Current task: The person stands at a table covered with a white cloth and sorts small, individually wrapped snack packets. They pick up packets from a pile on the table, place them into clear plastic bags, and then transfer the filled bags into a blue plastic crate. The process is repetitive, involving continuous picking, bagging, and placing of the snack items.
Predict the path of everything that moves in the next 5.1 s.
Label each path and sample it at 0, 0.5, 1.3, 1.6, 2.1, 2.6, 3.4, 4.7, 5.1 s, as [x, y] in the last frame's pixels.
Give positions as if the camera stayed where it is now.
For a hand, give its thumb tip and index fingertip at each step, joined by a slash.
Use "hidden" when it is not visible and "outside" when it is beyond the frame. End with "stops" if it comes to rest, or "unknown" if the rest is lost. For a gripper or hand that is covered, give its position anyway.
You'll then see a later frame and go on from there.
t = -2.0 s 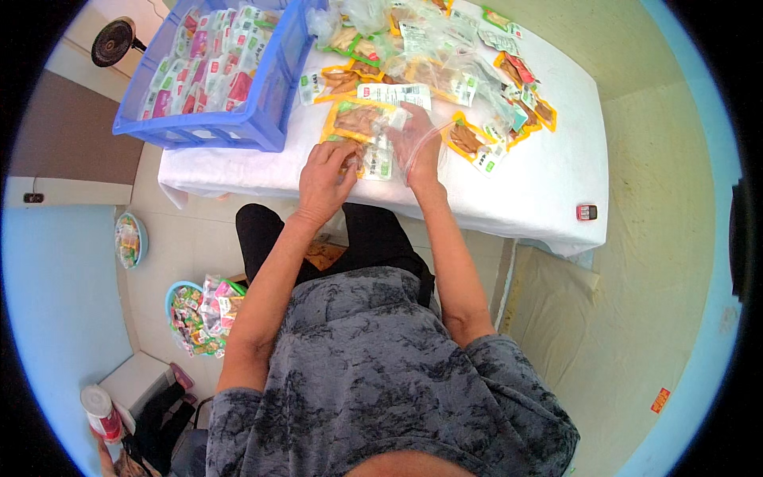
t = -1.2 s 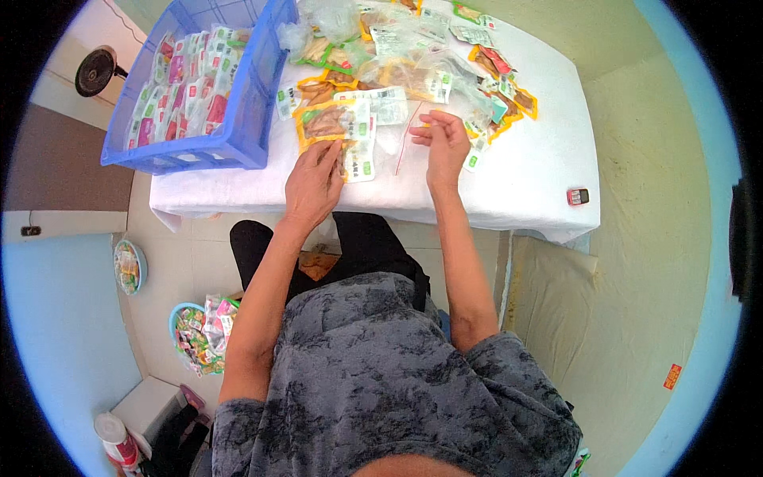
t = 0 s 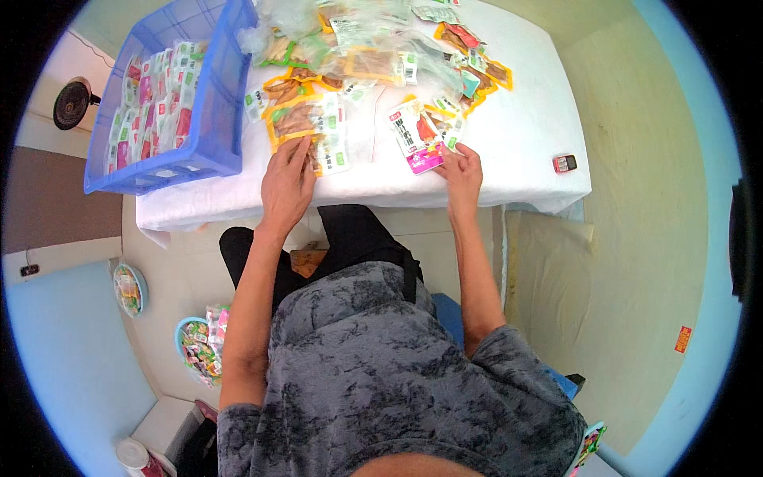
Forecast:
clear zip bag with snack packets: [324, 134] [327, 133] [330, 137] [319, 140] [328, 142] [330, 145] [341, 147] [295, 128] [299, 129]
pink and white snack packet: [415, 136] [447, 135] [339, 136] [309, 156] [311, 159] [318, 166] [316, 170] [313, 138] [317, 142]
yellow-edged snack packet: [303, 118] [303, 118] [303, 118] [303, 118] [303, 118] [303, 118] [303, 118] [272, 162] [273, 166]
left hand: [309, 166]/[308, 139] [319, 165]/[311, 142] [380, 146]/[373, 141] [374, 148]/[368, 141] [268, 156]/[256, 145] [297, 150]/[276, 130] [317, 151]/[333, 90] [235, 124]/[252, 113] [236, 126]/[245, 113]
right hand: [443, 153]/[452, 145] [463, 138]/[465, 135] [372, 130]/[363, 122] [350, 143]/[341, 143] [329, 149]/[332, 155] [326, 163]/[335, 170] [365, 178]/[402, 136] [340, 83]/[339, 80] [344, 75]/[343, 81]

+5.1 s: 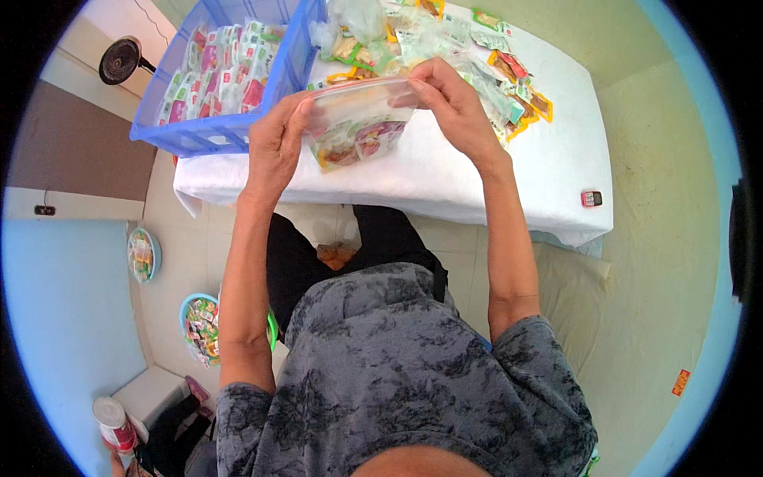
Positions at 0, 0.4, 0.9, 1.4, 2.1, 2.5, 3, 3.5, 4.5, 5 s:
clear zip bag with snack packets: [360, 123] [359, 135] [356, 144] [345, 134] [234, 14] [273, 44] [267, 33] [270, 26] stops
pink and white snack packet: [379, 136] [381, 143] [377, 140] [359, 118] outside [272, 29] [275, 17] stops
yellow-edged snack packet: [340, 148] [342, 155] [339, 154] [333, 154] [237, 29] hidden hidden hidden hidden hidden
empty clear zip bag: hidden hidden hidden hidden hidden hidden [432, 66] [429, 66] [343, 150] [358, 150]
left hand: [309, 104]/[317, 96] [321, 122]/[316, 106] [333, 127]/[329, 113] [338, 115]/[334, 129] [207, 1]/[208, 17] [270, 30]/[258, 40] [262, 12]/outside [367, 172]/[369, 145] [311, 170]/[308, 156] [362, 164]/[360, 146]
right hand: [416, 80]/[414, 85] [390, 99]/[389, 100] [382, 125]/[375, 126] [389, 124]/[384, 122] [396, 129]/[392, 126] [395, 132]/[392, 128] [392, 132]/[391, 126] [381, 69]/[389, 58] [379, 152]/[398, 126] [394, 146]/[405, 132]

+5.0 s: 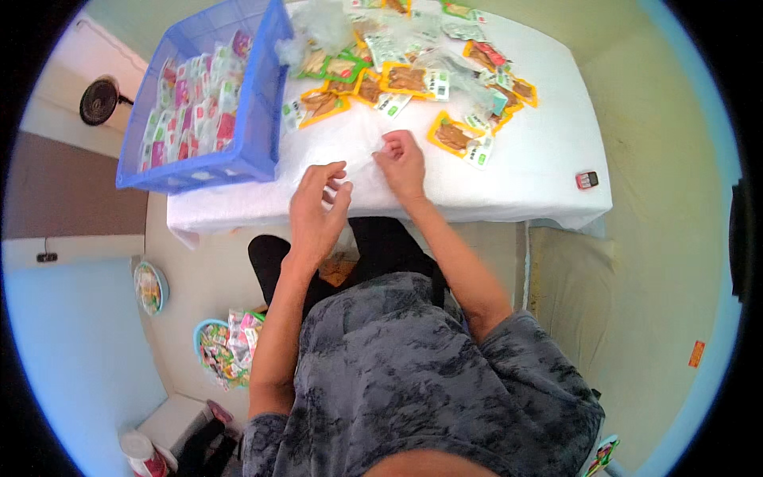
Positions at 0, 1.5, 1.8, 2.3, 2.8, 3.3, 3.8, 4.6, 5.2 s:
empty clear zip bag: [340, 167] [327, 167] [332, 166] [337, 171] [322, 163] [327, 155] [331, 149] [348, 134] [366, 116]
crumpled clear plastic bags: [455, 72] [456, 53] [451, 52] [303, 97] [287, 88] [307, 107] stops
left hand: [343, 184]/[339, 165] [341, 175]/[343, 175] [348, 175]/[348, 174] [348, 174]/[346, 175] [343, 175]/[344, 172] [341, 175]/[345, 170] [349, 173]/[350, 162] [380, 204]/[378, 185] [384, 227]/[386, 216]
right hand: [375, 156]/[385, 141] [457, 68]/[464, 72] [458, 68]/[465, 63] [313, 101]/[309, 95] [291, 102]/[284, 92] [338, 144]/[339, 126] [344, 161]/[345, 152] [380, 114]/[377, 110] [387, 118]/[389, 114]

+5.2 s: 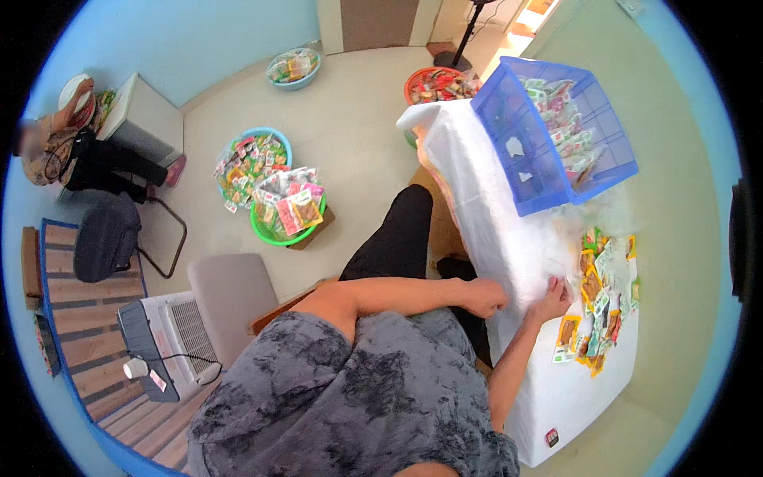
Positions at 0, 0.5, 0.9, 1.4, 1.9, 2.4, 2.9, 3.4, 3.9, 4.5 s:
empty clear zip bag: [552, 260] [555, 256] [546, 262] [551, 258] [582, 252] hidden hidden hidden hidden hidden
left hand: [489, 310]/[496, 308] [479, 314]/[480, 313] [467, 316]/[468, 314] [460, 314]/[461, 310] [446, 305]/[449, 301] [423, 294]/[424, 292] [427, 247]/[428, 246] [361, 207]/[361, 206] [297, 210]/[297, 210] outside
right hand: [562, 280]/[563, 280] [559, 279]/[562, 278] [560, 279]/[559, 277] [550, 279]/[553, 278] [585, 273]/[588, 275] [564, 201]/[568, 199] [581, 221]/[585, 210] [526, 257]/[524, 253] [423, 174]/[421, 172] [387, 113]/[383, 113]

